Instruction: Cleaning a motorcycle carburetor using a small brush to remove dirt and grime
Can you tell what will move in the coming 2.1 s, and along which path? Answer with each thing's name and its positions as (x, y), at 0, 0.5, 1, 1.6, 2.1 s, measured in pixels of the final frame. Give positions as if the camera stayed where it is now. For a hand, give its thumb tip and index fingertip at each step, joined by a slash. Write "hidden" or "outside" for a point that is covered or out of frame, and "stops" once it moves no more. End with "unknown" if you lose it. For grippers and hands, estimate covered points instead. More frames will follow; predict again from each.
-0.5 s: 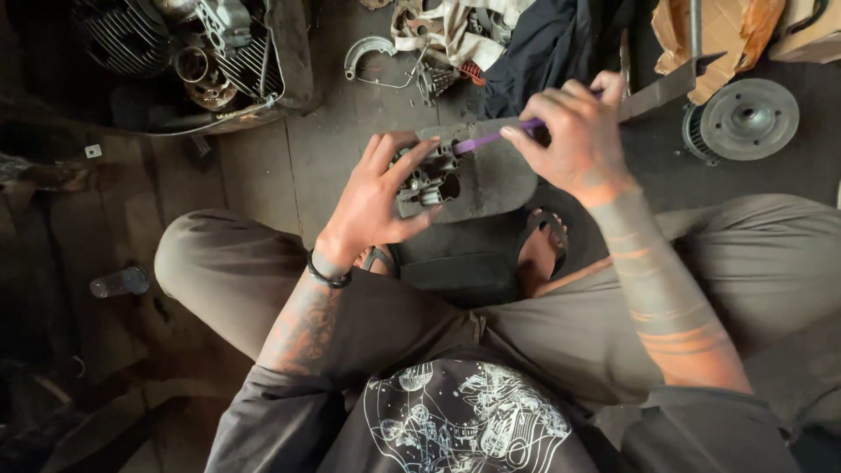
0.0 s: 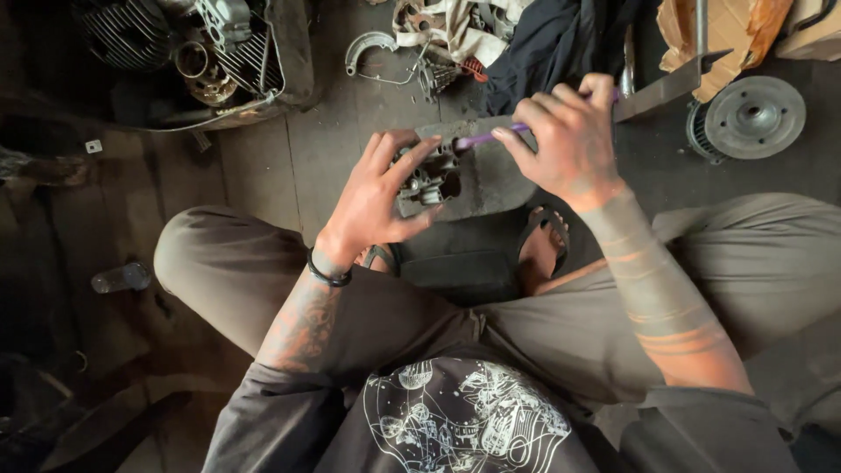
purple toothbrush: (523, 125) (525, 151) (561, 102) (537, 114) (532, 116)
left hand: (435, 209)/(437, 138) (438, 214)/(440, 148) (437, 214)/(438, 139) (439, 202)/(413, 134) (449, 204)/(430, 140)
right hand: (495, 123)/(523, 125) (500, 154)/(520, 157) (548, 100)/(568, 99) (527, 111)/(541, 114) (520, 110)/(538, 119)

